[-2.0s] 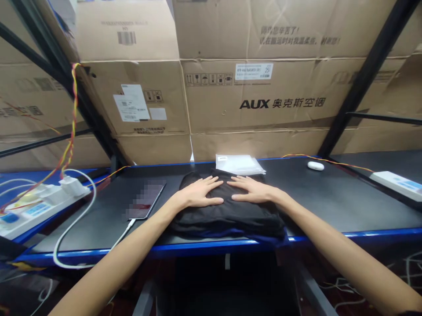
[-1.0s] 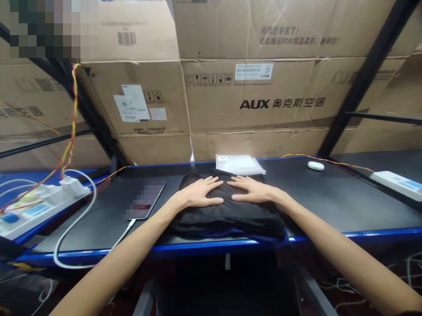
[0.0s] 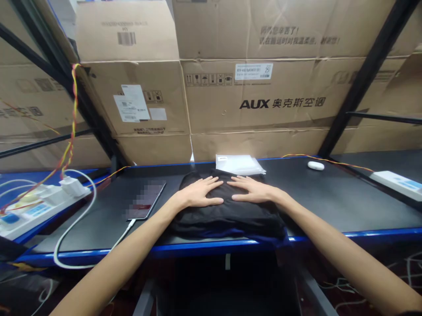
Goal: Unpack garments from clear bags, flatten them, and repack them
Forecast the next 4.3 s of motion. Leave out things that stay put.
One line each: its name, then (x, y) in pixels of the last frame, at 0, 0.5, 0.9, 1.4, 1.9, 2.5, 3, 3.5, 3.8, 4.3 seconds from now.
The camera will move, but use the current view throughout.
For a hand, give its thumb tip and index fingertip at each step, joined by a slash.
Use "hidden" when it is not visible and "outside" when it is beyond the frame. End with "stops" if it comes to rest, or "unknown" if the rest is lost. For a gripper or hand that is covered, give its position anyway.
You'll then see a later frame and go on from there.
black garment: (228, 204) (228, 204) (228, 204) (227, 199) (228, 198) (229, 199) (229, 201) (227, 194) (224, 193) (215, 191)
left hand: (222, 203)/(223, 182) (222, 203)/(223, 182) (221, 202)/(223, 182) (215, 174)/(216, 167) (210, 173)/(213, 173) (205, 194)/(209, 191) (191, 217)/(194, 216) (197, 189)/(197, 188) (190, 187)/(182, 179) (187, 189)/(180, 191)

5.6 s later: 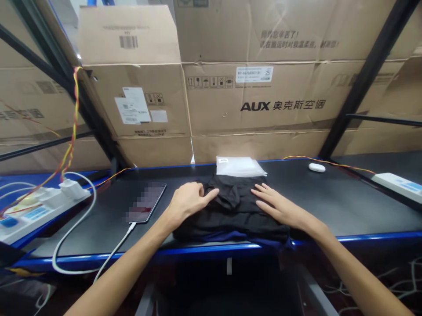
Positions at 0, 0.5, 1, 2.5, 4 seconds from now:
black garment: (234, 195) (241, 193) (255, 199) hidden (249, 198)
clear plastic bag: (239, 167) (239, 167) (239, 167) (239, 167) (216, 176)
left hand: (217, 192)/(204, 200) (226, 187)/(222, 185) (268, 218)/(265, 197) (227, 185)/(227, 177) (211, 186)/(209, 190)
right hand: (257, 204)/(251, 191) (271, 201)/(263, 188) (278, 201)/(271, 191) unknown

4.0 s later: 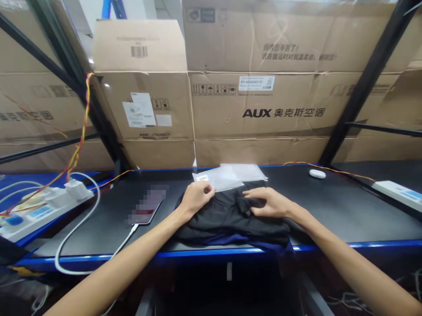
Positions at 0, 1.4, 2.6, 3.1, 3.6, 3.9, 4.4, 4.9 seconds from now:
black garment: (251, 202) (226, 192) (224, 191) (222, 185) (222, 184) (222, 183) (222, 184) (220, 180)
left hand: (213, 190)/(211, 193) (214, 189)/(216, 188) (213, 188)/(215, 185) (212, 189)/(216, 185) (210, 189)/(215, 188) (209, 191)/(214, 191) (201, 189)/(206, 190) (226, 195)/(231, 186)
right hand: (252, 209)/(242, 201) (225, 197)/(223, 196) (227, 199)/(224, 192) (223, 187)/(220, 188) (223, 189)/(220, 187) (222, 189)/(219, 185) (247, 190)/(237, 181) (243, 187)/(235, 186)

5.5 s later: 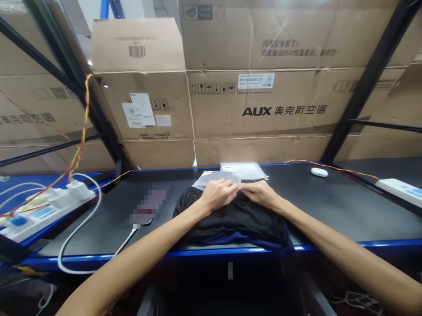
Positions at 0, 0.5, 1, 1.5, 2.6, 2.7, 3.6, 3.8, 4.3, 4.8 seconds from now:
black garment: (220, 179) (228, 181) (227, 183) (222, 182) (197, 174) stops
clear plastic bag: (218, 178) (227, 180) (227, 183) (221, 181) (196, 174) stops
black garment: (230, 215) (230, 215) (230, 215) (230, 215) (230, 215) (230, 215) (230, 215) (230, 215) (229, 206) (230, 205)
left hand: (237, 191)/(237, 189) (215, 190)/(216, 191) (201, 193)/(204, 194) (204, 192)/(205, 193) (183, 182)/(190, 172) (184, 181)/(191, 171) (224, 208)/(225, 191) (223, 207)/(225, 191) (216, 182)/(218, 176) (213, 181)/(217, 181)
right hand: (243, 189)/(234, 187) (251, 190)/(243, 190) (256, 191)/(249, 190) (236, 194)/(226, 184) (233, 206)/(227, 199) (233, 207)/(227, 199) (236, 210)/(228, 193) (235, 209)/(228, 194) (253, 182)/(249, 180) (257, 184)/(251, 181)

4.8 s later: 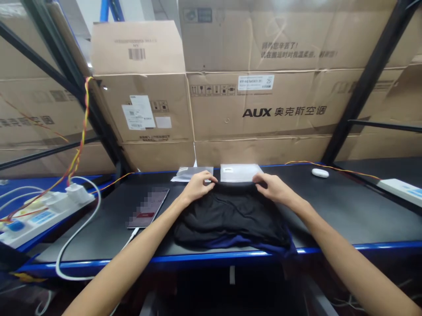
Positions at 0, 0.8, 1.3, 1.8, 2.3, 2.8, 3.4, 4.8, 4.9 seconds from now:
black garment: (232, 208) (235, 212) (233, 206) (229, 202) (221, 202) (236, 200) (244, 201) (259, 205) (260, 202)
left hand: (214, 183)/(217, 183) (207, 222)/(205, 217) (202, 197)/(200, 201) (196, 194)/(191, 193) (191, 199)/(182, 202) (224, 190)/(226, 188) (231, 196)/(227, 194) (273, 222)/(267, 200) (256, 211)/(254, 195)
right hand: (258, 186)/(251, 183) (271, 231)/(264, 222) (269, 204)/(268, 209) (261, 196)/(264, 196) (222, 218)/(215, 204) (248, 203)/(242, 195) (259, 208)/(251, 197) (278, 202)/(271, 195) (277, 197)/(269, 189)

